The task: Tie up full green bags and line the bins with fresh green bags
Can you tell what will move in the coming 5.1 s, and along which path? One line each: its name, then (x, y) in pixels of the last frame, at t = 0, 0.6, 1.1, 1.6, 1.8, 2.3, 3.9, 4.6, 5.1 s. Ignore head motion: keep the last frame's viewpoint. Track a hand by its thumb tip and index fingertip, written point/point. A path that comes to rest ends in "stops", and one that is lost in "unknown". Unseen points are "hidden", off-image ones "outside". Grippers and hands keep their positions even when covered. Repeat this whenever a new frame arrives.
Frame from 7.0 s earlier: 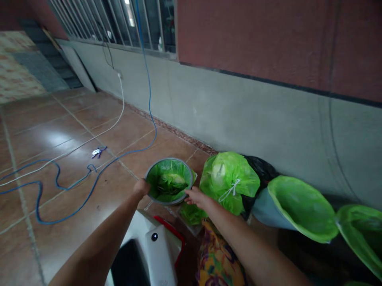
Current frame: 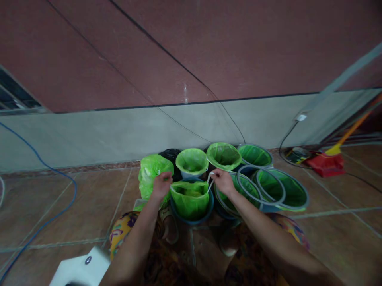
green drawstring trash bag: (190, 199) (190, 205) (189, 202) (191, 195) (191, 194) (192, 197) (197, 194) (190, 200) (192, 200)
left hand: (171, 181)/(173, 177) (180, 168)/(182, 163) (183, 184)/(188, 176) (188, 177)/(190, 183) (196, 184)/(195, 188) (198, 183)/(197, 190) (199, 176)/(199, 183) (192, 183)/(192, 189) (193, 186)/(198, 185)
right hand: (211, 177)/(209, 178) (190, 175)/(189, 170) (183, 171)/(185, 176) (194, 164)/(194, 165) (188, 168)/(186, 168) (207, 158)/(208, 154) (264, 210)/(266, 214) (195, 187)/(195, 191) (196, 181)/(190, 179)

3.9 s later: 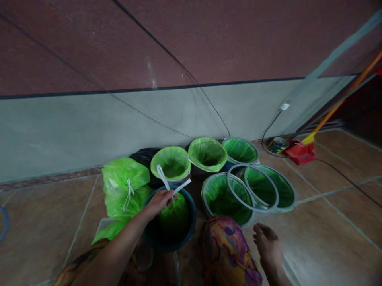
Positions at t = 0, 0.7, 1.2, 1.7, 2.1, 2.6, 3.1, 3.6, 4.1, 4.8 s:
green drawstring trash bag: (173, 217) (165, 224) (167, 225) (165, 226) (168, 221) (165, 222) stops
left hand: (174, 191)/(177, 199) (167, 200)/(168, 207) (167, 205)/(174, 202) (169, 201)/(171, 196) (165, 197)/(166, 199) (165, 198)/(166, 204) (166, 191)/(164, 197) (172, 198)/(173, 201) (171, 197)/(169, 199) (168, 202)/(171, 201)
right hand: (254, 222)/(255, 224) (171, 205)/(171, 210) (173, 195)/(165, 194) (170, 205)/(166, 205) (174, 192)/(172, 195) (177, 192)/(177, 194) (173, 192)/(176, 199) (174, 196)/(168, 191) (173, 196)/(173, 199) (175, 201)/(172, 202)

